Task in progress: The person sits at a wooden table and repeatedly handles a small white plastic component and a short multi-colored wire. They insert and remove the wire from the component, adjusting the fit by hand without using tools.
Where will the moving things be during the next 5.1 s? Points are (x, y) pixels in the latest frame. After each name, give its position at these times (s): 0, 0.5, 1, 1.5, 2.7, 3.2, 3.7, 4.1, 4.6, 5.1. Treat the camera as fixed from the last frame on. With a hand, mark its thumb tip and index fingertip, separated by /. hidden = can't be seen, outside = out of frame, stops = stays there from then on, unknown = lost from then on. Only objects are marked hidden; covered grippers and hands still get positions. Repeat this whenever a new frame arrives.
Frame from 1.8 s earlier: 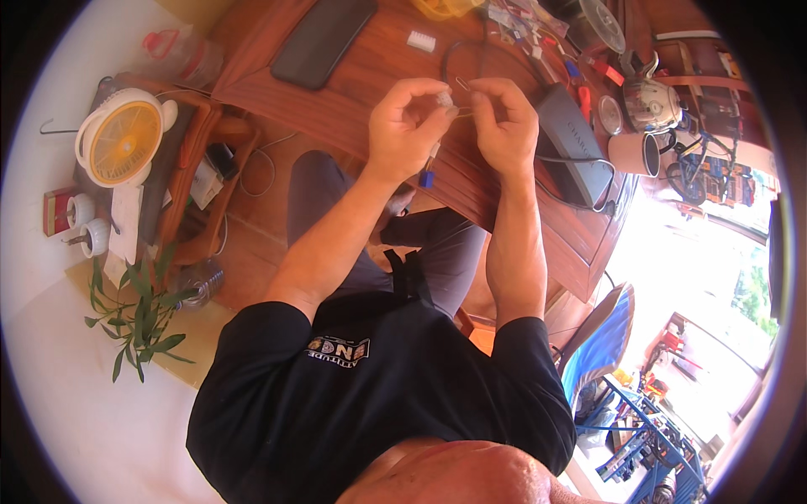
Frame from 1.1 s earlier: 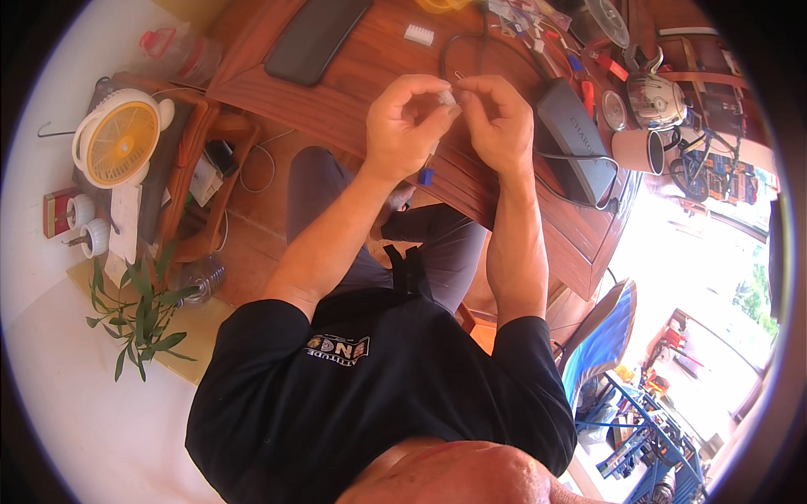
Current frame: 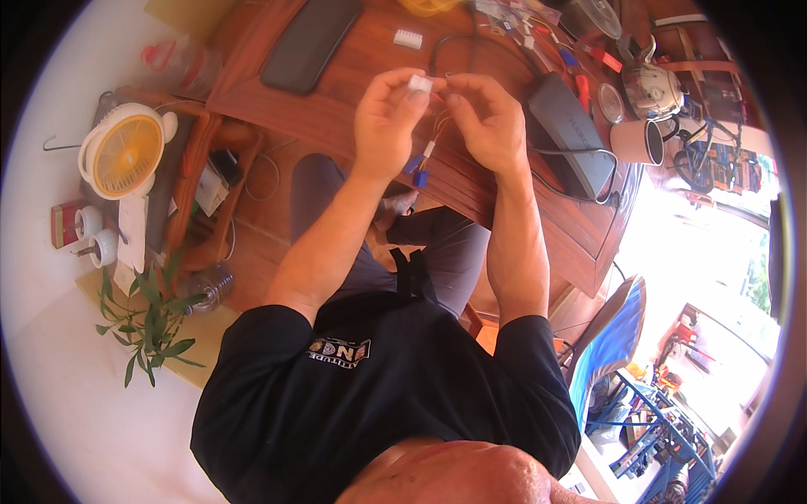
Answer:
small white plastic connector: (420, 84) (387, 72) (390, 69) (389, 70) (400, 73) stops
multi-colored wire with blue plugs: (429, 147) (415, 143) (409, 140) (397, 141) (401, 148) (403, 151) stops
left hand: (419, 93)/(419, 70) (377, 74)/(387, 54) (376, 68)/(390, 51) (376, 68)/(389, 53) (383, 73)/(398, 57) stops
right hand: (449, 97)/(448, 86) (463, 77)/(465, 65) (454, 67)/(464, 63) (446, 74)/(445, 60) (418, 86)/(421, 75) (421, 87)/(426, 77) stops

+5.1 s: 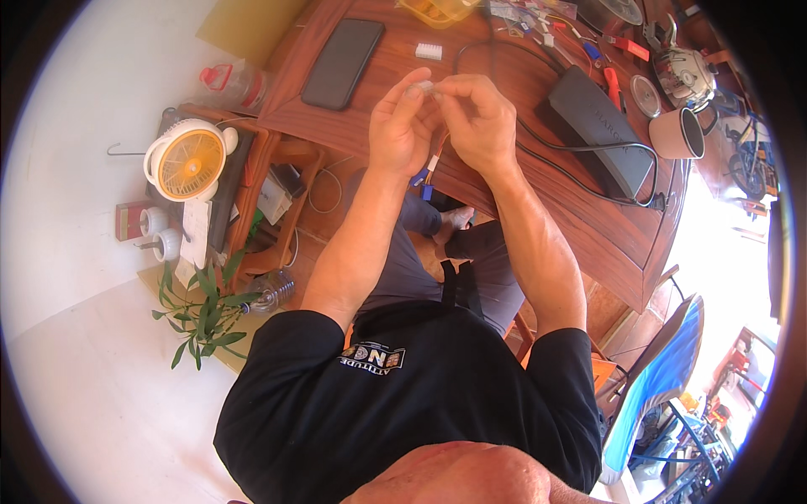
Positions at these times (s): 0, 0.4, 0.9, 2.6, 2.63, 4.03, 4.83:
right hand: (440, 95)/(443, 90) (439, 94)/(442, 91) (440, 96)/(443, 91) (431, 104)/(432, 102) stops

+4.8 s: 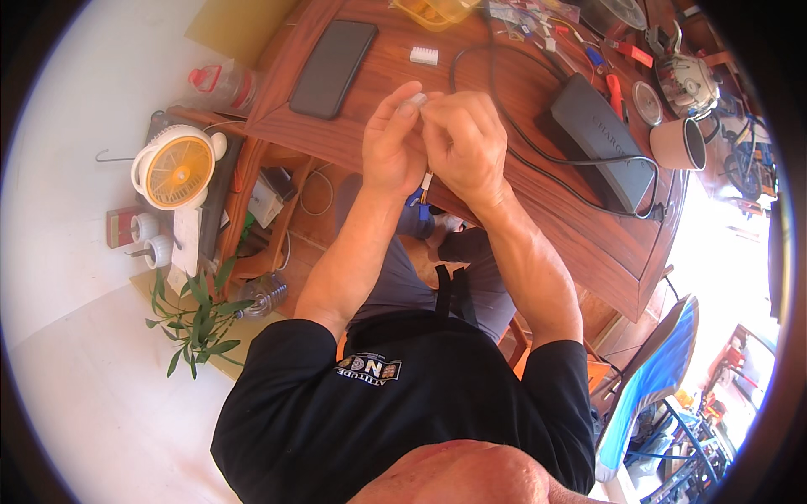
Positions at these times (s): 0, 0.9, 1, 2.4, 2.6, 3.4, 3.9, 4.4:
small white plastic connector: (417, 100) (416, 100) (416, 99) (423, 95) (424, 95) (428, 95) (429, 85) (425, 87)
left hand: (405, 108)/(413, 85) (401, 107)/(409, 86) (401, 107)/(411, 85) (405, 92)/(424, 81) (407, 91)/(424, 79) (414, 87)/(430, 82) (422, 86)/(430, 78) (412, 84)/(424, 74)
right hand: (431, 114)/(431, 111) (429, 114)/(431, 113) (429, 114)/(431, 113) (437, 105)/(440, 100) (438, 106)/(439, 101) (439, 103)/(440, 99) (441, 97)/(442, 92) (458, 88)/(460, 79)

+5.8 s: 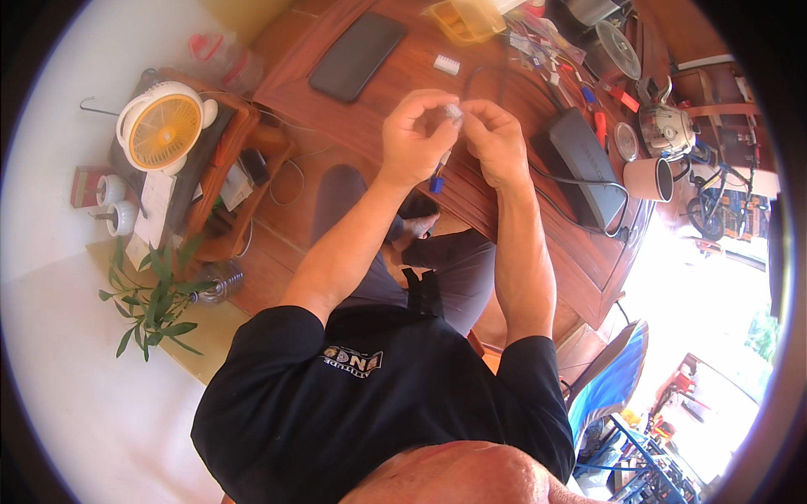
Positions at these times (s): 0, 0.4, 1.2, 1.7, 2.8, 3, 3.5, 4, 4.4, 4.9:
small white plastic connector: (453, 112) (459, 114) (444, 101) (442, 100) (445, 96) (445, 95) (446, 97) (445, 100) (444, 98) (413, 88)
multi-colored wire with blue plugs: (444, 159) (444, 162) (445, 149) (442, 151) (442, 148) (443, 148) (443, 145) (447, 141) (446, 141) (424, 151)
left hand: (452, 121)/(453, 101) (455, 121)/(457, 99) (430, 97)/(445, 96) (424, 94)/(444, 98) (435, 94)/(446, 94) (432, 91)/(446, 93) (431, 91)/(446, 94) (430, 93)/(445, 100) (426, 92)/(440, 96) (403, 85)/(422, 87)
right hand: (459, 113)/(454, 112) (463, 115)/(459, 115) (456, 111)/(457, 108) (454, 111)/(456, 110) (451, 110)/(456, 106) (453, 108)/(458, 103) (453, 107)/(458, 103) (456, 105)/(460, 104) (452, 106)/(455, 99) (442, 106)/(442, 105)

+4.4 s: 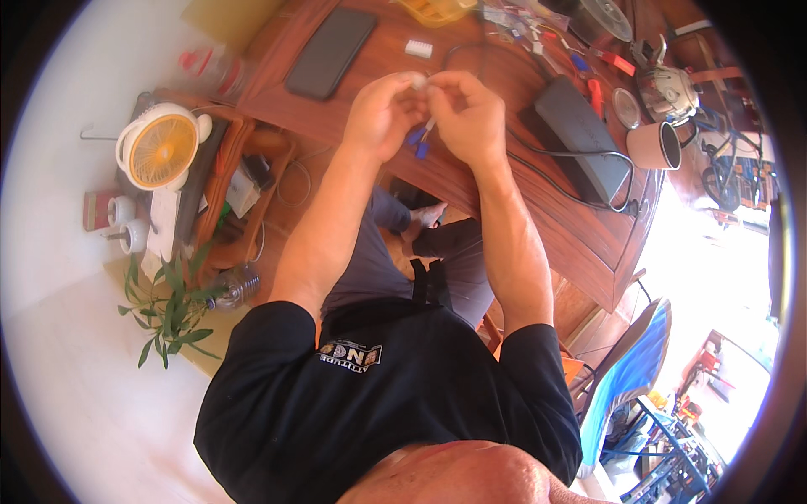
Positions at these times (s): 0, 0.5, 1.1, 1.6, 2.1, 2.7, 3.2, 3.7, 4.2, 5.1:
small white plastic connector: (420, 83) (389, 78) (385, 75) (392, 78) (392, 78) (388, 75) (347, 70) (411, 96) (413, 107) (417, 109)
multi-colored wire with blue plugs: (427, 127) (407, 140) (405, 136) (409, 146) (411, 149) (412, 151) (392, 100) (412, 129) (420, 131) (340, 142)
left hand: (400, 79)/(416, 82) (378, 77)/(398, 76) (371, 73)/(390, 71) (379, 75)/(396, 74) (381, 77)/(401, 74) (381, 79)/(397, 68) (346, 82)/(356, 54) (413, 104)/(415, 81) (413, 117)/(419, 95) (413, 120)/(420, 96)
right hand: (427, 90)/(430, 83) (417, 92)/(418, 90) (411, 89)/(419, 89) (418, 89)/(425, 88) (414, 92)/(419, 88) (411, 92)/(415, 88) (495, 68)/(497, 64) (441, 110)/(448, 105) (470, 93)/(473, 81) (430, 111)/(429, 107)

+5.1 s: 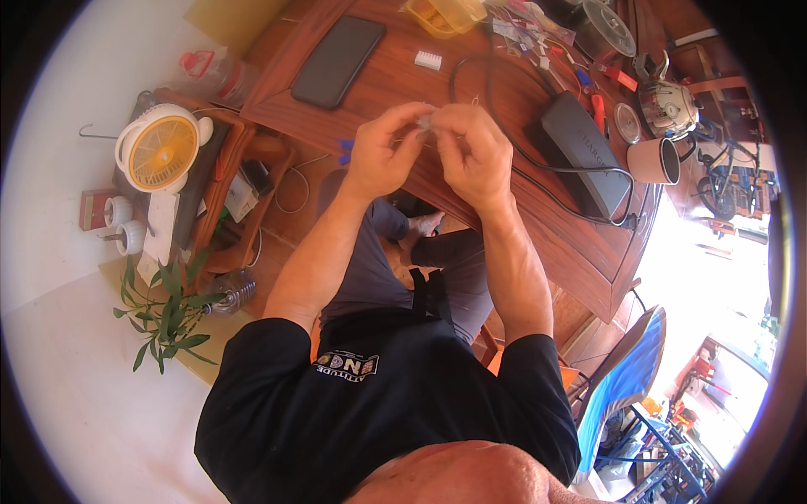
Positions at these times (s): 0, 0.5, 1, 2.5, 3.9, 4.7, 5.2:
small white plastic connector: (425, 121) (426, 121) (426, 126) (426, 128) (422, 126) (393, 96) (396, 86)
multi-colored wire with blue plugs: (347, 151) (346, 151) (346, 151) (348, 151) (345, 149) (408, 134) (416, 149)
left hand: (421, 132)/(429, 108) (422, 131)/(429, 106) (425, 134)/(431, 111) (423, 135)/(432, 114) (419, 131)/(426, 109) (397, 101)/(397, 84) (399, 89)/(394, 77)
right hand: (439, 124)/(439, 120) (441, 125)/(442, 120) (442, 122)/(441, 116) (444, 125)/(441, 116) (439, 125)/(438, 120) (444, 108)/(442, 99) (450, 98)/(442, 94)

